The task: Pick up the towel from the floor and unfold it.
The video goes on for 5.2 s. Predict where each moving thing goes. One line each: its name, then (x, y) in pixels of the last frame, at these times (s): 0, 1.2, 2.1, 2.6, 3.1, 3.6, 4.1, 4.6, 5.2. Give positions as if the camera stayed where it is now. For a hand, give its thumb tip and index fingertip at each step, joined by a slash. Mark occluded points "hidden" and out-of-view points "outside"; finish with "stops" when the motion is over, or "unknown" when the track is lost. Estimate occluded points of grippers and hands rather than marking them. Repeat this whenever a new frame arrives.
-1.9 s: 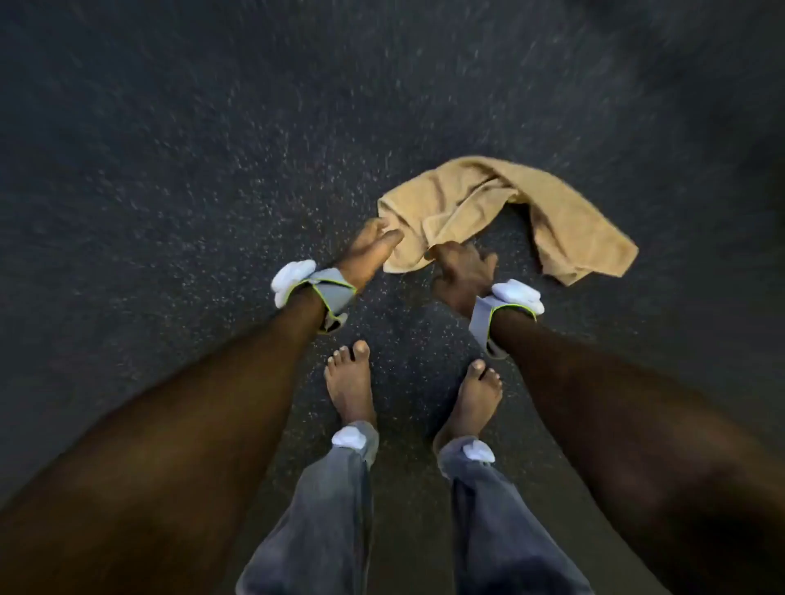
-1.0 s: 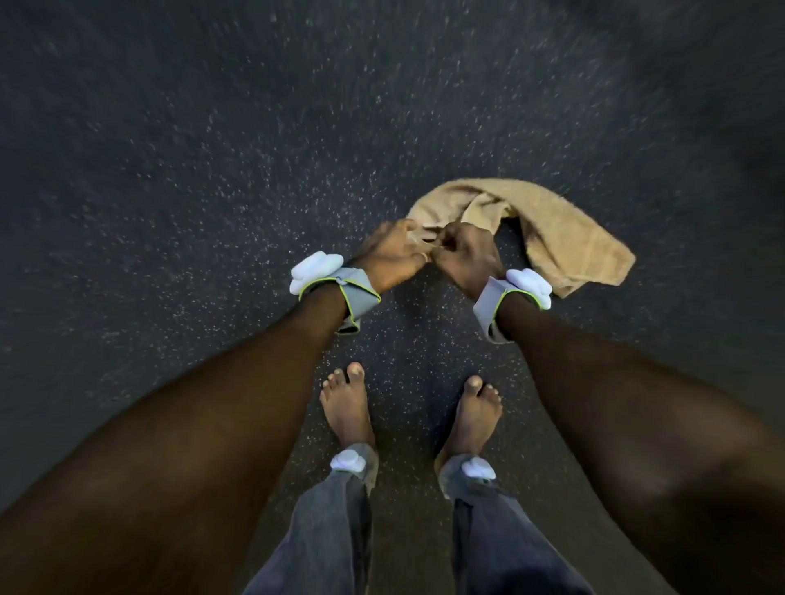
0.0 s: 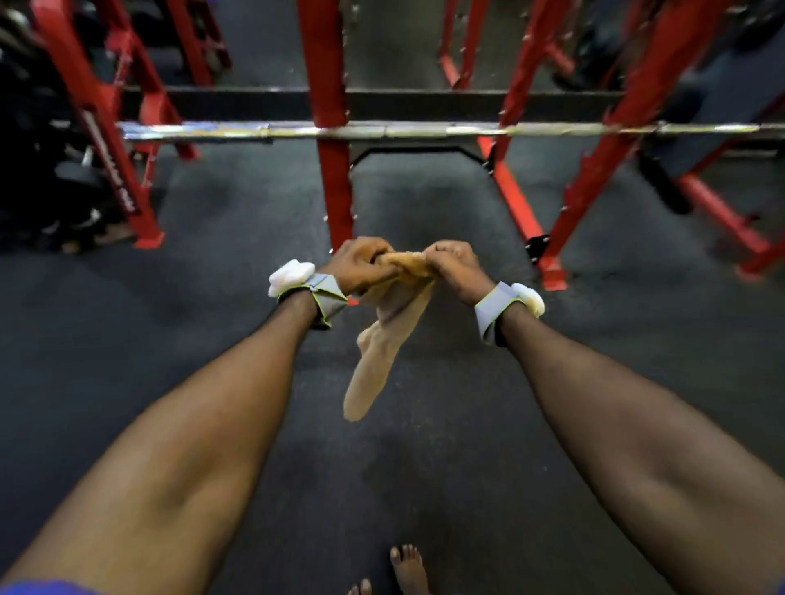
tan towel: (390, 321) (622, 293) (781, 185) (756, 157) (733, 149) (711, 146) (722, 137) (725, 122) (700, 150)
left hand: (396, 274)/(389, 273) outside outside/(782, 128) (727, 95)/(712, 105) (763, 57)/(752, 71) outside outside/(784, 53) outside (781, 52)/(773, 51)
right hand: (423, 266)/(418, 276) outside outside outside outside outside outside outside (784, 72)/(783, 70)

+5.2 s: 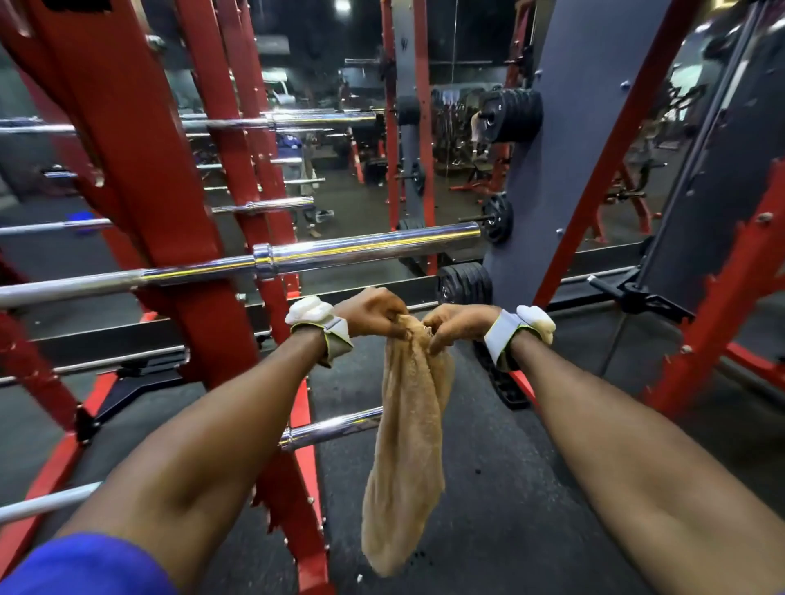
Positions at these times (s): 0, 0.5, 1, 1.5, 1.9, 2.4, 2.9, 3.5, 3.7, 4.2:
tan towel: (407, 442) (395, 397) (430, 313) (414, 328) (455, 338) (469, 345) (468, 340) (452, 381) (441, 358) (441, 407)
left hand: (404, 332)/(397, 326) (366, 310)/(363, 311) (394, 218)/(394, 220) (398, 165)/(396, 170) (404, 273)/(407, 272) (430, 337)/(443, 351) (417, 301)/(434, 316) (416, 309)/(416, 313) (410, 310)/(413, 316) (405, 359)/(402, 366)
right hand: (430, 359)/(431, 354) (439, 326)/(453, 321) (466, 257)/(465, 238) (430, 356)/(424, 343) (456, 282)/(441, 289) (488, 274)/(481, 277) (486, 279)/(480, 282) (484, 310)/(476, 309) (484, 313)/(480, 309) (469, 358)/(468, 356)

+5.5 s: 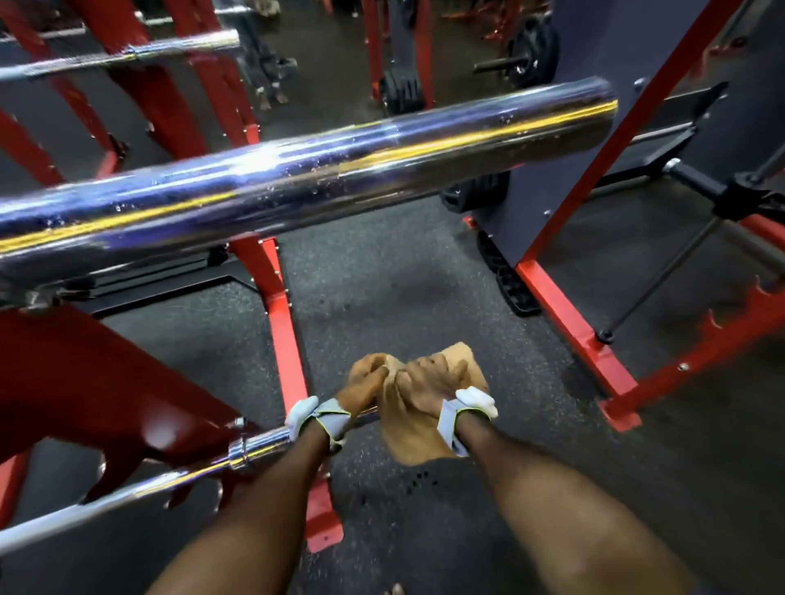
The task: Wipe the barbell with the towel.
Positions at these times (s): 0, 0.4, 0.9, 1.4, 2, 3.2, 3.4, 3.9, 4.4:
tan towel: (420, 411) (434, 388) (424, 396) (423, 399) (436, 395) (399, 408) (379, 411) (423, 399) (427, 404)
left hand: (393, 370)/(392, 367) (363, 390)/(369, 391) (365, 387)/(368, 387) (367, 391)/(368, 390) (364, 388)/(367, 392) (277, 432)/(289, 421) (289, 424)/(300, 411) (342, 403)/(347, 388) (380, 393)/(379, 383)
right hand: (401, 378)/(407, 379) (404, 374)/(415, 388) (392, 378)/(404, 388) (401, 391)/(409, 386) (414, 373)/(424, 378) (370, 404)/(376, 393) (353, 412)/(358, 399) (400, 388)/(404, 381) (437, 350)/(441, 368)

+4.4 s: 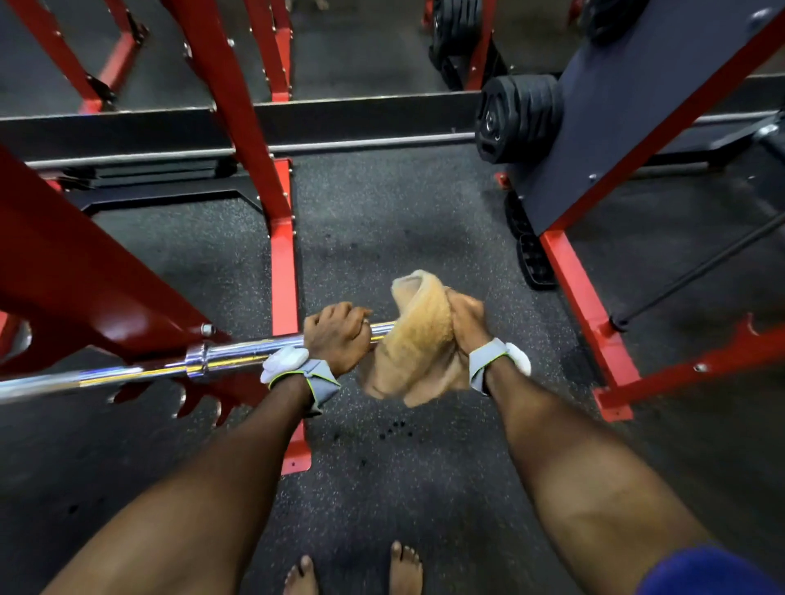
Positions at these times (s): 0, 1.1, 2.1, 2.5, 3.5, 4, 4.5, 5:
tan towel: (417, 343) (415, 333) (419, 329) (411, 326) (422, 321) (430, 328) (413, 327) (419, 331)
left hand: (366, 319)/(369, 312) (368, 312)/(371, 301) (355, 311)/(350, 294) (349, 297)/(345, 279) (355, 294)/(353, 283) (353, 302)/(355, 291) (353, 303)/(355, 287) (353, 310)/(359, 297)
right hand: (441, 288)/(441, 308) (433, 287)/(440, 304) (380, 302)/(392, 313) (367, 371)/(362, 326) (393, 354)/(391, 319) (415, 350)/(423, 307) (451, 299)/(445, 314) (447, 292)/(446, 305)

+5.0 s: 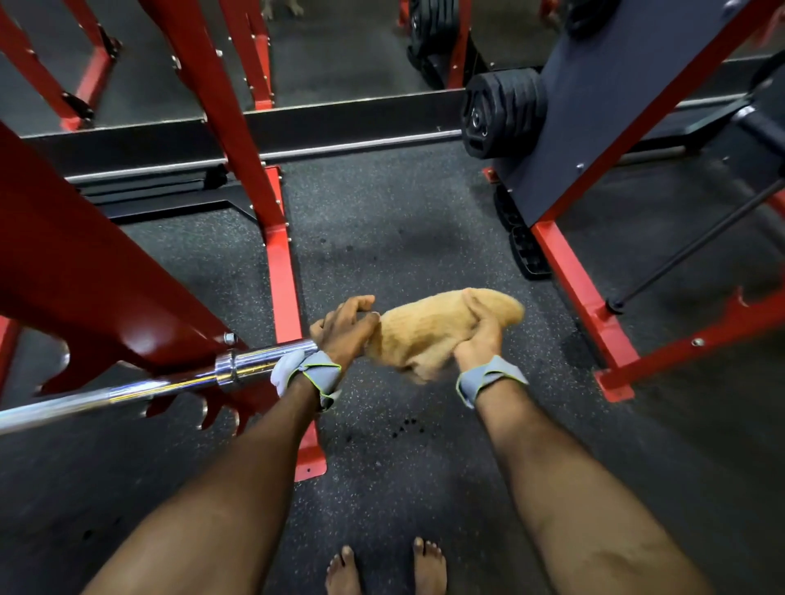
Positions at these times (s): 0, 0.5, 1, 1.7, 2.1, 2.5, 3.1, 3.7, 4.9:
tan towel: (439, 329) (436, 330) (367, 340) (383, 344) (370, 350) (357, 349) (306, 361) (305, 361) (301, 350)
left hand: (377, 313)/(379, 300) (366, 314)/(372, 306) (293, 331)/(304, 328) (238, 350)/(249, 338) (234, 355)/(248, 342) (234, 353)/(250, 340) (216, 363)/(226, 349) (211, 360)/(219, 364) (210, 369)/(221, 361)
right hand: (465, 289)/(461, 302) (455, 285)/(469, 292) (345, 337)/(356, 320) (345, 374)/(350, 328) (361, 367)/(350, 328) (351, 364)/(334, 331) (302, 386)/(281, 341) (253, 379)/(256, 347) (256, 403)/(249, 353)

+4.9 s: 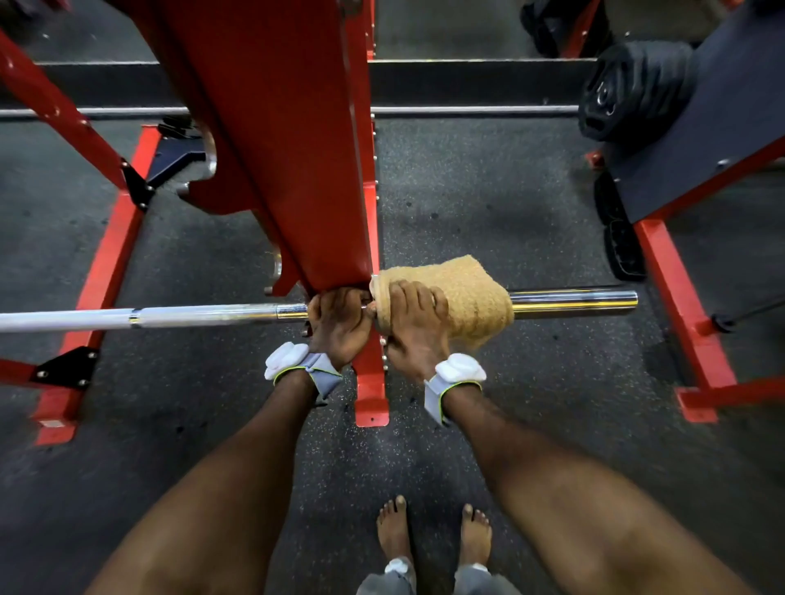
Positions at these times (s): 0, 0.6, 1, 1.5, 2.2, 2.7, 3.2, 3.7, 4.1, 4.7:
tan towel: (448, 302) (475, 307) (463, 312) (438, 316) (439, 317) (461, 311) (482, 302) (420, 327) (371, 365) (282, 441)
left hand: (371, 303)/(364, 299) (372, 304)/(366, 300) (373, 308)/(366, 302) (374, 309)/(364, 303) (374, 313)/(365, 302) (376, 316)/(365, 300) (379, 315)/(367, 299) (351, 335)/(344, 305) (354, 356)/(349, 335) (315, 375)/(314, 380)
right hand: (398, 344)/(398, 296) (416, 316)/(414, 295) (393, 314)/(402, 299) (402, 320)/(401, 286) (389, 328)/(399, 304) (399, 317)/(409, 293) (439, 329)/(438, 292) (399, 340)/(381, 309) (348, 328)/(354, 304) (304, 418)/(304, 370)

